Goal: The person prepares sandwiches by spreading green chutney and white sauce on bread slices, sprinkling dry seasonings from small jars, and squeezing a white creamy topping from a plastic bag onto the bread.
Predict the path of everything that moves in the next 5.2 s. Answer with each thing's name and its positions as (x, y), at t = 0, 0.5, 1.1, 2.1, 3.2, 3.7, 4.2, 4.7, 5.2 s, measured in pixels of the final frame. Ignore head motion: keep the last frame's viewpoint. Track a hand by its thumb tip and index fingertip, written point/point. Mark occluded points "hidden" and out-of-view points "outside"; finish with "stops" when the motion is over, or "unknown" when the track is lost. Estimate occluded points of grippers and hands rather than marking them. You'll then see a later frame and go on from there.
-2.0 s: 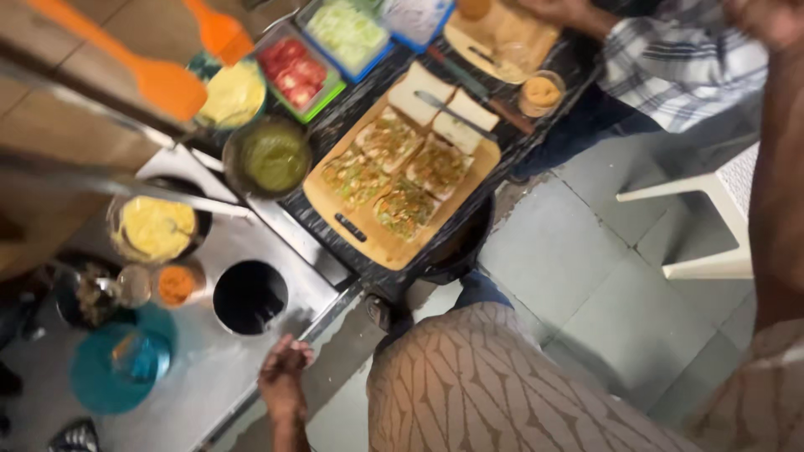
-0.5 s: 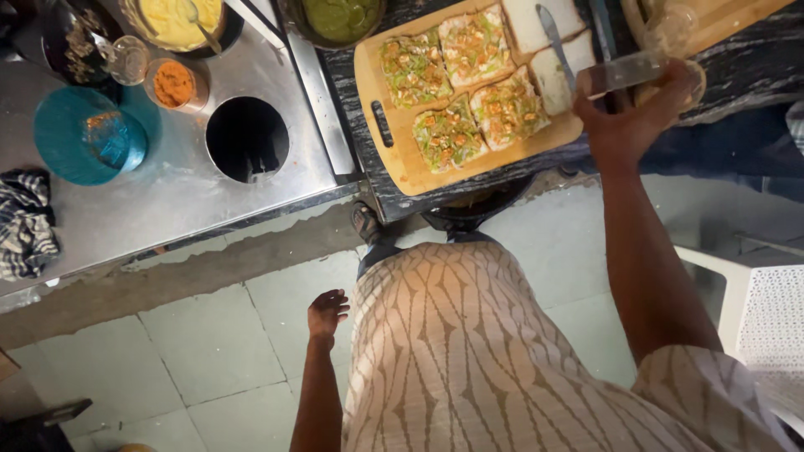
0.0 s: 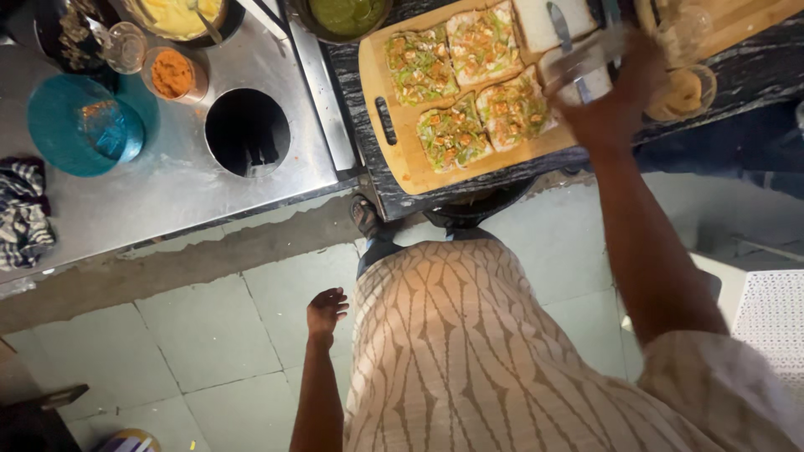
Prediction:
small clear seasoning shaker jar: (585, 58) (562, 52) (537, 108) (512, 70) (530, 24) (479, 28) (458, 6) outside outside
left hand: (342, 287)/(342, 286) (342, 286)/(341, 286) (340, 273)/(340, 271) (336, 292)/(337, 291) (335, 285)/(335, 284) (337, 294)/(339, 295) (332, 293)/(333, 293) (328, 295)/(330, 296) (323, 290)/(328, 277)
right hand: (563, 88)/(615, 40) (558, 73)/(638, 21) (521, 124)/(565, 85) (489, 102)/(546, 61) (510, 59)/(567, 2) (473, 63)/(501, 4) (458, 37)/outside (460, 30)/outside outside

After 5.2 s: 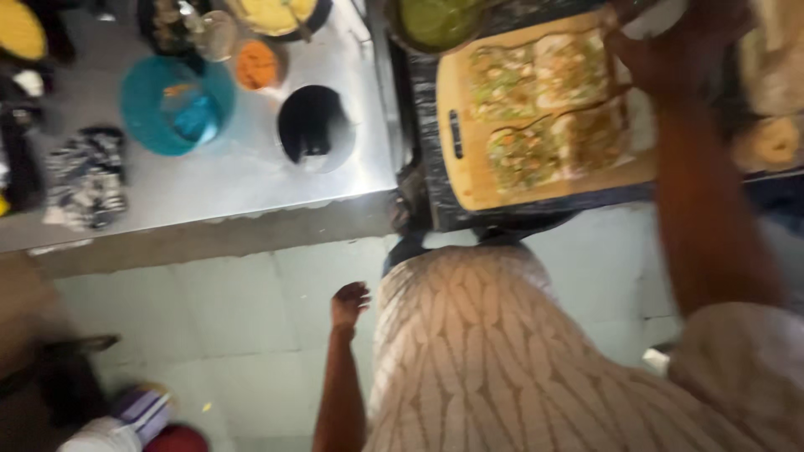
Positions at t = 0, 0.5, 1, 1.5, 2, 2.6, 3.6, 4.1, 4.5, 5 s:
small clear seasoning shaker jar: (638, 10) (609, 19) (657, 26) outside (618, 15) (704, 40) hidden hidden hidden hidden
left hand: (361, 286)/(367, 275) (374, 280)/(374, 279) (379, 280)/(379, 279) (379, 288)/(379, 288) (378, 293)/(378, 292) (368, 271)/(367, 269) unknown
right hand: (640, 28)/outside (613, 43)/outside (642, 57)/(742, 0) (636, 35)/outside (593, 53)/outside (677, 58)/(753, 17) (597, 153)/(614, 122) (633, 200)/(660, 169) (641, 168)/(641, 148) (573, 173)/(578, 135)

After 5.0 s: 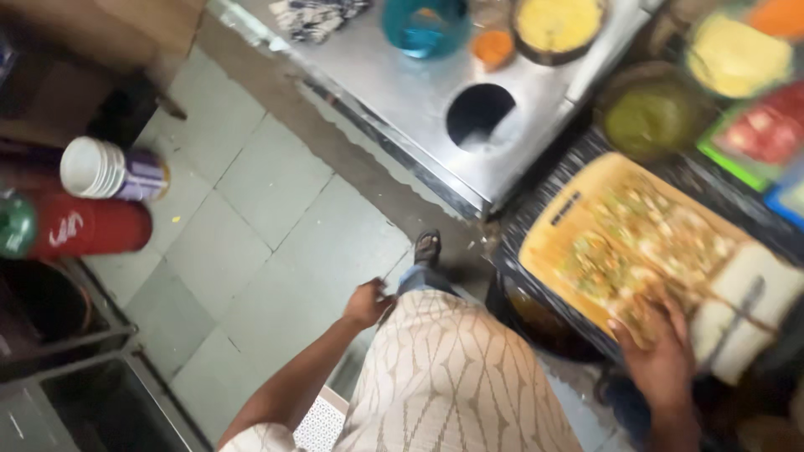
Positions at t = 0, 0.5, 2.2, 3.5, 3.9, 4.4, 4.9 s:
white sauce pouch with blue and green print: hidden hidden outside (367, 359) (525, 358) (516, 342) (512, 338)
left hand: (397, 297)/(387, 283) (299, 248)/(294, 247) (145, 11)/(165, 21) (330, 321)/(359, 356) (481, 362)/(496, 370) (482, 361)/(487, 361) (476, 356)/(483, 355)
right hand: (615, 322)/(645, 301) (380, 167)/(382, 148) outside (406, 383)/(404, 375) (570, 350)/(573, 354) (527, 317)/(518, 323) (523, 313)/(512, 318)

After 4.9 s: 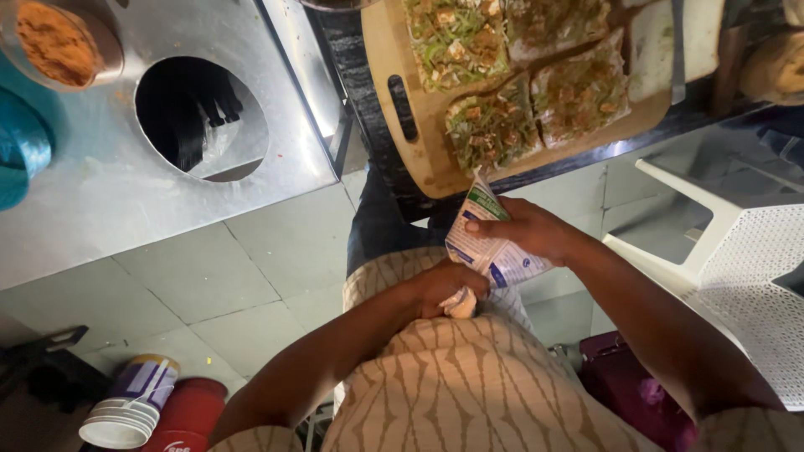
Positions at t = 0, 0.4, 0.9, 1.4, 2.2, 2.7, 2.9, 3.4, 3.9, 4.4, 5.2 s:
white sauce pouch with blue and green print: (490, 244) (522, 233) (524, 233) (547, 216) (507, 205) (513, 208) (523, 228) (536, 213) (529, 223) (476, 116) (495, 138)
left hand: (482, 290)/(485, 279) (514, 279)/(513, 272) (516, 282)/(515, 279) (533, 269)/(526, 262) (504, 260)/(505, 252) (506, 272)/(501, 268) (515, 276)/(513, 271) (524, 260)/(522, 259) (518, 284)/(533, 246) (486, 184)/(486, 186) (502, 193)/(497, 194)
right hand: (475, 226)/(470, 223) (515, 211)/(508, 210) (513, 208)/(507, 210) (527, 190)/(518, 194) (489, 182)/(495, 186) (488, 198)/(504, 202) (496, 197)/(502, 196) (520, 184)/(525, 191) (535, 235)/(545, 187) (460, 102)/(503, 68) (478, 110)/(521, 108)

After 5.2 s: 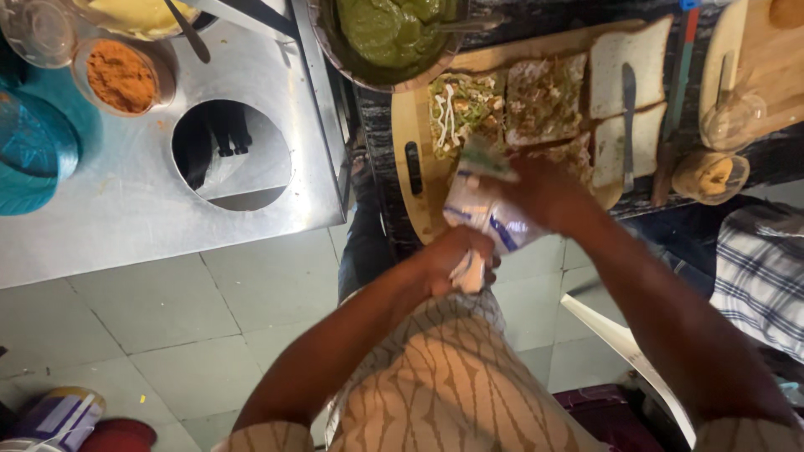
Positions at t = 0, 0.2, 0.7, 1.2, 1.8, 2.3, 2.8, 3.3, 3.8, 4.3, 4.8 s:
white sauce pouch with blue and green print: (486, 203) (493, 196) (502, 211) (473, 224) (499, 195) (463, 177) (529, 164) (536, 192) (555, 195) (556, 202) (521, 195)
left hand: (488, 249)/(485, 250) (495, 251)/(492, 252) (502, 254)/(503, 254) unknown
right hand: (476, 180)/(508, 182) (487, 177)/(514, 177) (501, 185)/(524, 170) (476, 213)/(502, 211) (477, 192)/(493, 170) (463, 163)/(502, 143) (533, 158)/(560, 146) (535, 176)/(562, 164) (551, 174)/(580, 150) (554, 187)/(569, 163) (541, 190)/(544, 161)

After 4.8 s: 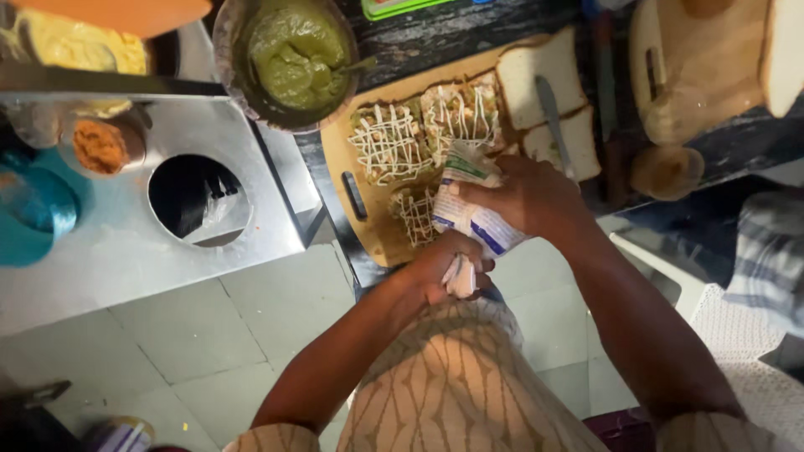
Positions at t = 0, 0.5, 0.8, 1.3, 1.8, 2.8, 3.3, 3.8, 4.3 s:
white sauce pouch with blue and green print: (471, 205) (506, 174) (487, 207) (500, 242) (518, 239) (491, 275) (502, 281) (500, 279) (522, 246)
left hand: (493, 253)/(496, 249) (498, 228)/(495, 228) (496, 275)/(503, 261) (501, 295)/(503, 298) (514, 286)/(514, 288) (503, 315)/(504, 317) (497, 322)/(497, 326) (502, 309)/(504, 314) (516, 302)/(521, 306)
right hand: (488, 198)/(492, 169) (489, 162)/(526, 146) (484, 205)/(515, 171) (499, 238)/(536, 217) (509, 234)/(526, 214) (500, 266)/(526, 244) (495, 282)/(503, 260) (487, 260)/(519, 232) (511, 252)/(550, 222)

